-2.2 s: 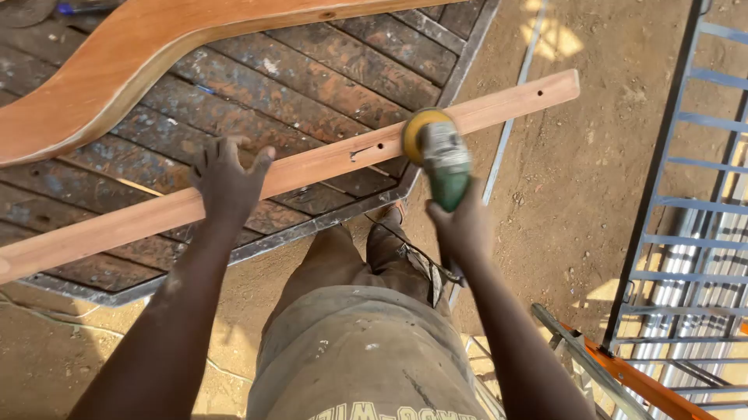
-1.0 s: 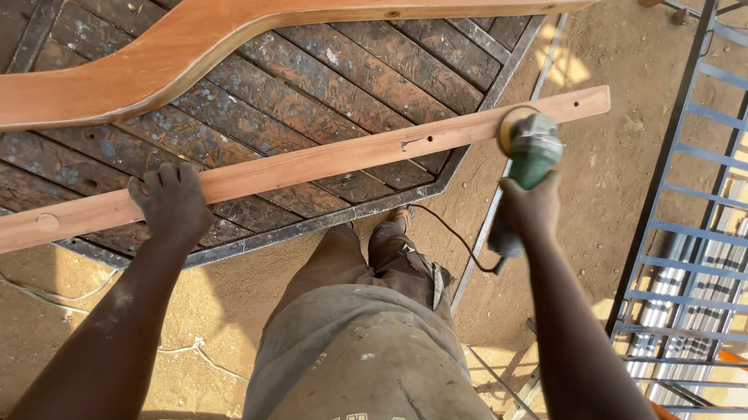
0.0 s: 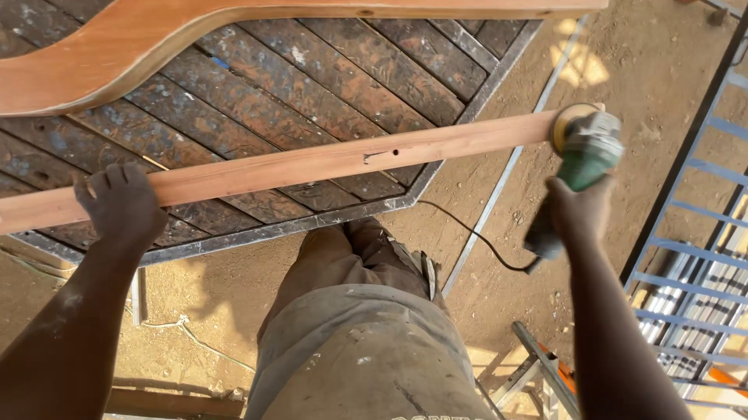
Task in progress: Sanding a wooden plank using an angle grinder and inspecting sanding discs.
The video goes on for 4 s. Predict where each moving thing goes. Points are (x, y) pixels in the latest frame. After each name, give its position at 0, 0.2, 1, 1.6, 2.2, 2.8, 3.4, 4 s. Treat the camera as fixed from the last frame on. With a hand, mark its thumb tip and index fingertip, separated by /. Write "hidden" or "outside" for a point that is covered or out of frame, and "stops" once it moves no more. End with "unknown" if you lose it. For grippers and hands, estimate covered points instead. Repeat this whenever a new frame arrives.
green angle grinder: (577, 175) (462, 164) (572, 151) (265, 194) (418, 191) (413, 206) (136, 217) (244, 229)
long wooden plank with dark red stain: (152, 191) (169, 188) (187, 189) (181, 192) (207, 186) (214, 179) (203, 184) (128, 199)
left hand: (155, 210)/(131, 175) (153, 208)/(128, 174) (215, 205)/(206, 165) (134, 211)/(87, 182) (91, 206)/(49, 205) (84, 204)/(47, 213) (0, 235)/outside outside
right hand: (550, 182)/(588, 182) (444, 203)/(476, 182) (546, 163)/(585, 161) (268, 237)/(300, 192) (391, 207)/(428, 211) (386, 225)/(425, 220) (140, 266)/(170, 223) (226, 238)/(259, 239)

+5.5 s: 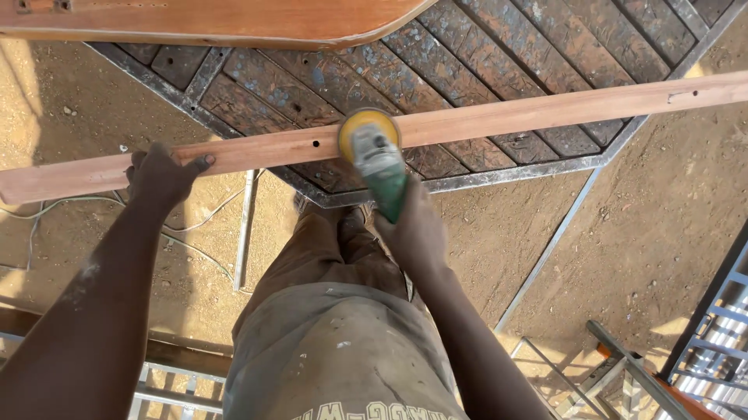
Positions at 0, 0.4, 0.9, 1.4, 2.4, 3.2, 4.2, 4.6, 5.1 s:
green angle grinder: (381, 169) (517, 177) (191, 208) (248, 212) outside (245, 245) (123, 212) (179, 211) (141, 210)
long wooden plank with dark red stain: (450, 125) (441, 127) (388, 136) (320, 151) (192, 165) (301, 136) (291, 142) (315, 128) (319, 130)
left hand: (212, 158)/(165, 154) (210, 150)/(176, 155) (41, 175)/(9, 167) outside/(27, 163) outside/(18, 174) (25, 158)/(77, 182) (86, 178)/(101, 170) (81, 179)/(100, 173) (75, 180)/(92, 176)
right hand: (377, 214)/(404, 187) (485, 186)/(532, 186) (183, 250)/(222, 212) (223, 227)/(269, 217) (9, 253)/(27, 207) (211, 255)/(260, 258) (102, 251)/(152, 222) (154, 242)/(202, 226) (122, 253)/(166, 223)

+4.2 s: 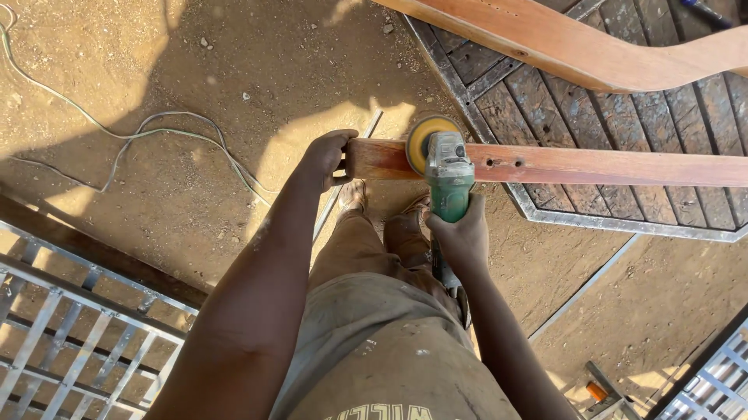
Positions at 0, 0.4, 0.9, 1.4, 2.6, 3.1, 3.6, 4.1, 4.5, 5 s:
green angle grinder: (448, 187) (500, 199) (456, 188) (499, 196) (449, 183) (409, 186) (399, 184) (393, 199) (481, 222) (387, 208)
long wooden plank with dark red stain: (619, 168) (652, 164) (652, 166) (654, 166) (608, 166) (594, 166) (597, 166) (600, 165) (610, 170) (599, 169)
left hand: (347, 136)/(356, 131) (350, 137)/(354, 134) (349, 137)/(355, 136) (347, 132)/(356, 134) (332, 127)/(353, 136) (312, 117)/(357, 139) (311, 118)/(357, 140) (306, 113)/(358, 140) (309, 111)/(357, 139) (302, 114)/(356, 140)
right hand: (425, 217)/(460, 201) (473, 220)/(506, 216) (433, 222)/(467, 204) (468, 220)/(504, 213) (423, 212)/(461, 198) (394, 223)/(428, 202) (388, 226)/(420, 200) (386, 240)/(417, 216) (452, 244)/(491, 235) (386, 250)/(414, 223)

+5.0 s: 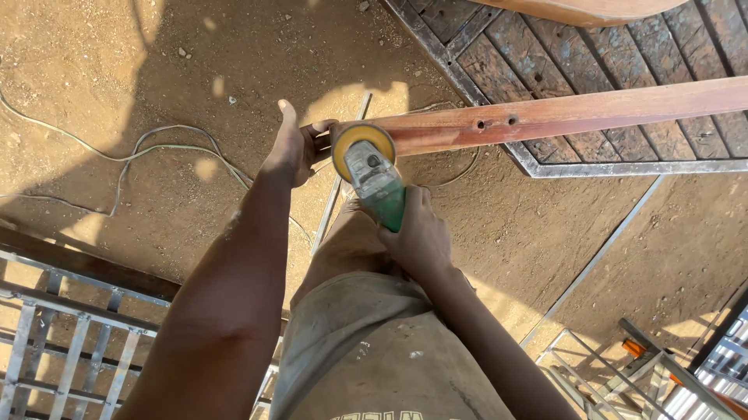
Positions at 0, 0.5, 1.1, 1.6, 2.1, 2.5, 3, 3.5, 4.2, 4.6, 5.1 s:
green angle grinder: (376, 184) (459, 189) (486, 189) (448, 163) (388, 159) (519, 161) (421, 163) (441, 160) (432, 167) (484, 180) (415, 157)
long wooden plank with dark red stain: (596, 110) (602, 111) (602, 110) (600, 110) (599, 109) (628, 101) (643, 100) (621, 106) (610, 105) stops
left hand: (277, 103)/(338, 122) (281, 103)/(341, 122) (279, 105)/(341, 124) (278, 114)/(337, 125) (279, 113)/(338, 124) (281, 108)/(338, 124) (279, 103)/(337, 123) (284, 102)/(337, 124) (284, 104)/(336, 123) (287, 102)/(340, 127) (293, 103)/(338, 125)
right hand: (381, 228)/(406, 196) (437, 223)/(472, 203) (458, 213)/(497, 203) (430, 204)/(463, 182) (390, 205)/(418, 173) (490, 176)/(532, 165) (416, 203)/(444, 179) (423, 203)/(458, 183) (415, 204)/(452, 184) (459, 211)/(496, 195) (411, 201)/(440, 172)

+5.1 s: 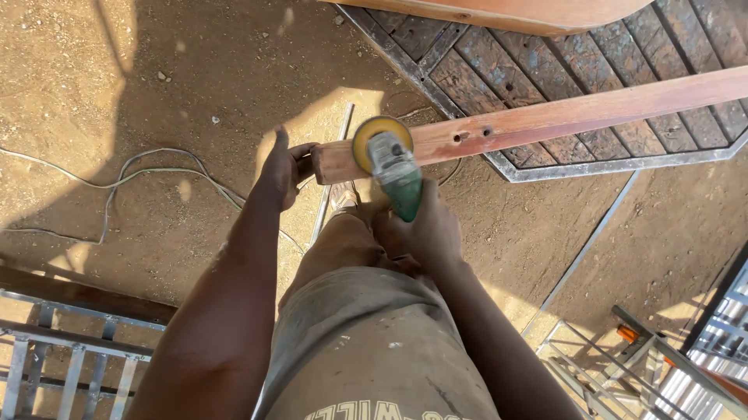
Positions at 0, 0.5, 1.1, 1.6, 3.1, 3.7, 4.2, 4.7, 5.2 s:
green angle grinder: (395, 175) (559, 175) (474, 160) (662, 145) (549, 158) (569, 165) (589, 190) (633, 195) (640, 194)
long wooden plank with dark red stain: (579, 113) (593, 110) (597, 106) (591, 110) (594, 106) (586, 108) stops
left hand: (273, 128)/(320, 144) (342, 149)/(317, 147) (337, 147)/(310, 150) (413, 165)/(367, 158) (444, 161)/(403, 146) (400, 165)/(368, 141) (359, 164)/(328, 147) (605, 262)/(588, 212) (615, 285)/(588, 232)
right hand: (394, 217)/(421, 187) (532, 185)/(571, 179) (468, 199)/(493, 175) (636, 153)/(678, 150) (550, 198)/(571, 167) (551, 201)/(579, 176) (565, 206)/(594, 193) (614, 186)/(595, 185) (631, 193)/(593, 193)

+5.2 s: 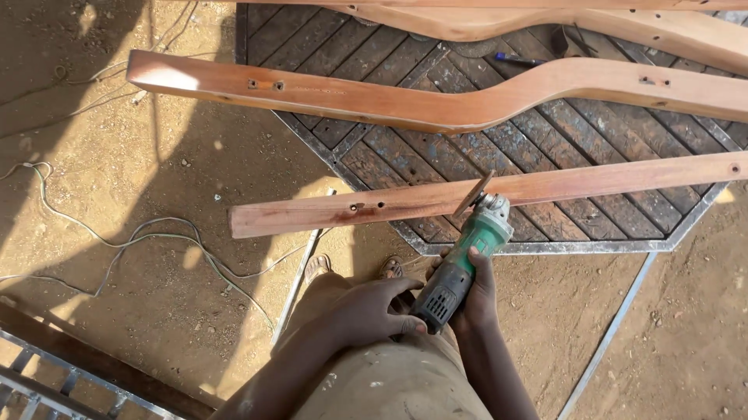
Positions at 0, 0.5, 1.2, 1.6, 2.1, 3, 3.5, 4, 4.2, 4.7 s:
green angle grinder: (470, 250) (471, 230) (501, 194) (495, 181) (504, 151) (527, 201) (538, 200) (547, 170) (546, 136) (535, 160)
curved pale wooden plank: (503, 3) (503, 3) outside outside (436, 31) stops
curved pale wooden plank: (508, 22) (508, 22) (508, 22) outside (470, 27) stops
left hand: (425, 333)/(426, 285) (365, 246)/(357, 233) outside outside (380, 3)/outside (376, 7)/(367, 9) (376, 17)/(366, 11) outside outside outside
right hand: (471, 251)/(446, 252) (475, 227)/(452, 227) (497, 205)/(482, 201) (490, 187)/(473, 195) (494, 157)/(493, 158) (514, 211)/(506, 205) (523, 207)/(517, 204) (533, 166)/(524, 178) (531, 135)/(530, 141) (524, 166)/(514, 170)

